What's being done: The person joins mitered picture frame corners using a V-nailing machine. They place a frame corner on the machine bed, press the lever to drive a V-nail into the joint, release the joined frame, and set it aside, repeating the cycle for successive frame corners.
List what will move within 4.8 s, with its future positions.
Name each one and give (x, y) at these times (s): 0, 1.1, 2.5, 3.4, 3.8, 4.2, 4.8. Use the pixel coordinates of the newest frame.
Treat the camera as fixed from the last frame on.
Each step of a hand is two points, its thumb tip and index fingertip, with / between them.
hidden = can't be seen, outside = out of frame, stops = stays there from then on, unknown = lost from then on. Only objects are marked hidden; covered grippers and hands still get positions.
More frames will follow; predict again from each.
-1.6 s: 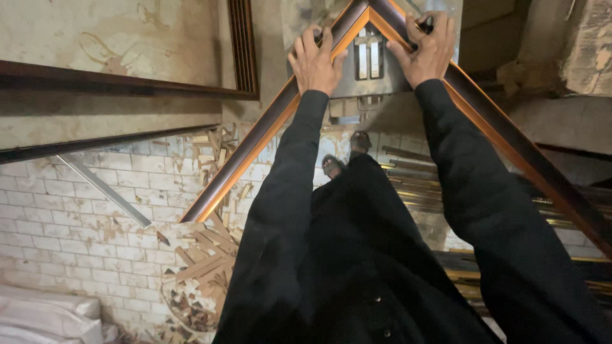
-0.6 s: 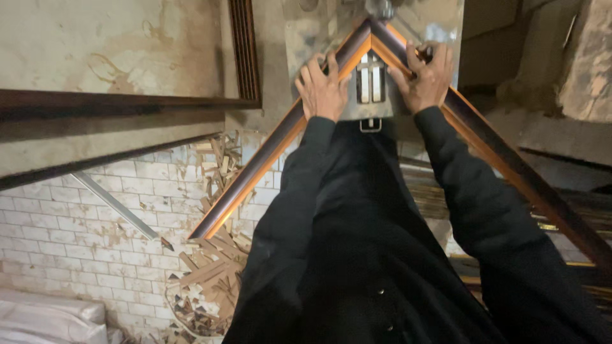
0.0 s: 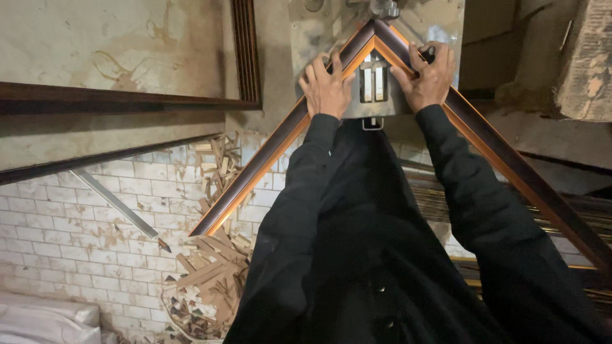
short brown and orange frame moulding (first): (277, 141) (274, 128) (278, 128) (281, 125) (282, 121) (282, 116) (271, 162)
long brown and orange frame moulding (first): (503, 153) (507, 138) (503, 133) (509, 138) (512, 144) (504, 127) (474, 195)
left hand: (352, 77)/(335, 51) (354, 52)/(335, 26) (309, 102)/(282, 85) (309, 102)/(282, 86) (308, 111)/(277, 90) (248, 175)/(233, 142) (276, 197)/(245, 169)
right hand: (395, 70)/(412, 47) (389, 47)/(409, 14) (391, 50)/(410, 22) (389, 51)/(411, 22) (406, 72)/(429, 37) (529, 168)/(551, 158) (518, 225)/(531, 215)

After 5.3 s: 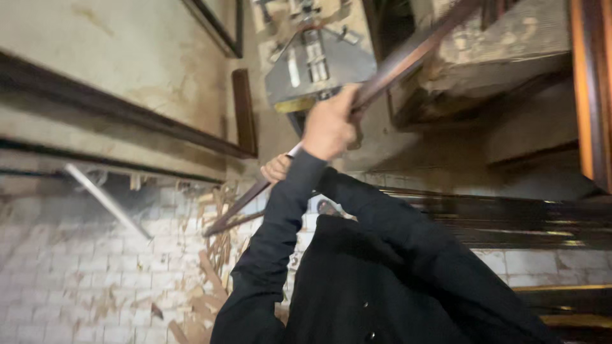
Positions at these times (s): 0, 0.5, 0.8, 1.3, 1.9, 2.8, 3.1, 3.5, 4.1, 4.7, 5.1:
short brown and orange frame moulding (first): (244, 220) (291, 248) (275, 213) (255, 131) (244, 108) (245, 108) (245, 108) (253, 109) stops
long brown and orange frame moulding (first): (359, 98) (143, 197) (148, 173) (161, 106) (155, 133) (152, 140) (150, 139) (152, 145) stops
short brown and orange frame moulding (second): hidden hidden hidden hidden hidden hidden hidden hidden outside outside (457, 10)
left hand: (359, 121)/(357, 86) (189, 229)/(176, 226) (186, 199)/(174, 197) (169, 102)/(157, 109) (166, 101)/(164, 115) (170, 110)/(169, 124) (170, 110)/(169, 125) (213, 143)/(205, 149) (278, 138)/(273, 132) (333, 130)/(325, 120) (415, 79)/(418, 79)
right hand: (282, 172)/(270, 162) (395, 207)/(396, 186) (446, 227)/(464, 208) (423, 243)/(454, 229) (406, 251)/(434, 234) (394, 232)/(422, 213) (391, 230)/(416, 212) (394, 203)/(420, 188) (471, 32)/(505, 14) (469, 30)/(486, 22) (447, 86)/(427, 79)

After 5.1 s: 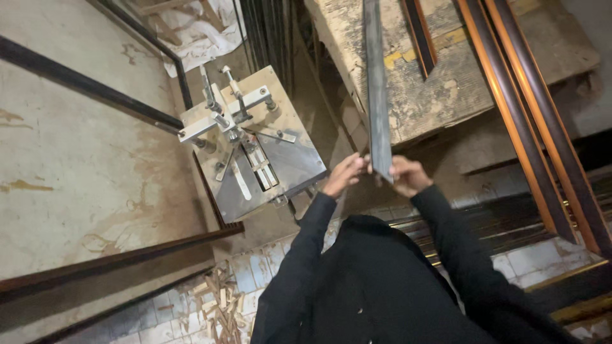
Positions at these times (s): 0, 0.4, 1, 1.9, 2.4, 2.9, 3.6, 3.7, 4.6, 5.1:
short brown and orange frame moulding (second): (378, 96) (381, 107) (360, 98) (189, 169) (197, 164) (200, 177) (221, 215) (218, 230) (218, 252) (215, 236)
long brown and orange frame moulding (second): (512, 115) (512, 115) (512, 115) (505, 120) (490, 146) (479, 131) (458, 178) (448, 190) (352, 202) (335, 181)
left hand: (360, 161)/(365, 153) (396, 178)/(396, 167) (361, 160)/(373, 139) (260, 198)/(239, 185) (256, 202)/(240, 196) (243, 217)/(225, 214) (223, 263)/(204, 251) (217, 271)/(199, 258) (232, 258)/(206, 248) (229, 227)/(204, 217)
right hand: (392, 170)/(372, 162) (386, 212)/(382, 210) (372, 227)/(368, 213) (501, 150)/(520, 127) (467, 147)/(499, 132) (471, 189)/(485, 183) (427, 194)/(452, 184) (428, 195)/(460, 185) (370, 202)/(364, 178) (355, 180)/(344, 157)

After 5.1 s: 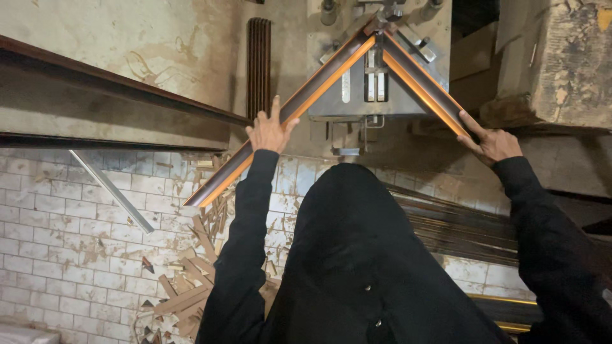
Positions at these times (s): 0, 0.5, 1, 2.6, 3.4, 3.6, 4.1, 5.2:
short brown and orange frame moulding (second): (282, 122) (289, 120) (289, 118) (285, 139) stops
long brown and orange frame moulding (second): (469, 129) (478, 122) (491, 136) (488, 157) (487, 152) (491, 156) stops
left hand: (299, 119)/(275, 95) (307, 115)/(282, 92) (319, 105)/(294, 76) (358, 78)/(348, 51) (356, 85)/(345, 55) (356, 84)/(345, 56) (355, 89)/(345, 62) (357, 87)/(346, 62)
right hand: (457, 139)/(462, 107) (449, 119)/(454, 87) (418, 88)/(421, 65) (386, 74)/(401, 54) (390, 80)/(407, 58) (389, 81)/(407, 59) (390, 85)/(406, 64) (389, 84)/(407, 65)

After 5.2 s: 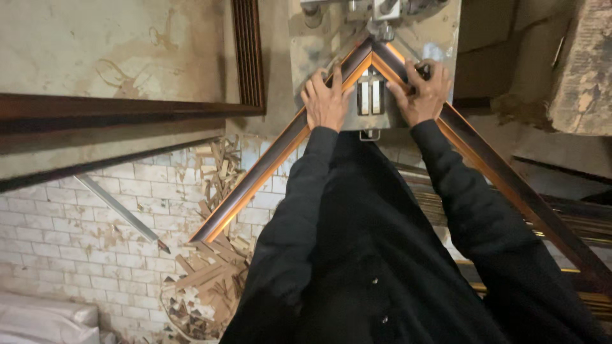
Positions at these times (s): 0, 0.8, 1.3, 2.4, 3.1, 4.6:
short brown and orange frame moulding (second): (279, 150) (278, 140) (279, 131) (281, 131) (282, 130) (284, 149)
long brown and orange frame moulding (second): (497, 169) (500, 163) (499, 147) (499, 153) (499, 152) (492, 167)
left hand: (351, 88)/(337, 61) (353, 72)/(338, 43) (353, 71)/(336, 39) (307, 117)/(282, 108) (308, 116)/(283, 107) (269, 190)/(251, 160)
right hand: (386, 85)/(407, 62) (392, 69)/(412, 39) (394, 61)/(411, 30) (390, 68)/(409, 44) (392, 66)/(411, 43) (518, 201)/(538, 184)

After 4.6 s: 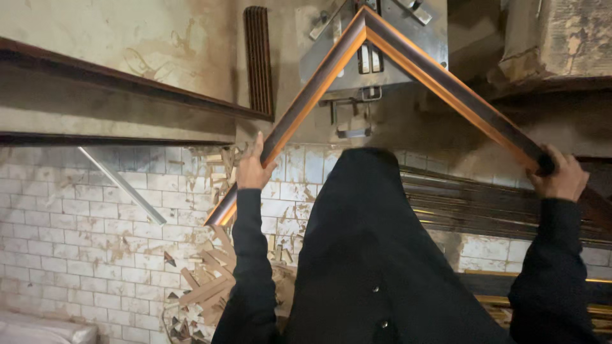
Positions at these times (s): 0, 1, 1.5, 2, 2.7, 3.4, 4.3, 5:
short brown and orange frame moulding (second): (290, 122) (333, 243) (337, 268) (261, 208) (285, 300) (283, 242) (237, 57) (234, 58)
long brown and orange frame moulding (second): (492, 122) (496, 341) outside (461, 256) (407, 172) (196, 177) (114, 75) (120, 82)
left hand: (275, 165)/(258, 133) (344, 225)/(330, 218) (348, 253)/(336, 246) (290, 269)/(245, 235) (411, 218)/(409, 195) (219, 194)/(200, 190) (186, 78)/(184, 99) (185, 80)/(185, 100)

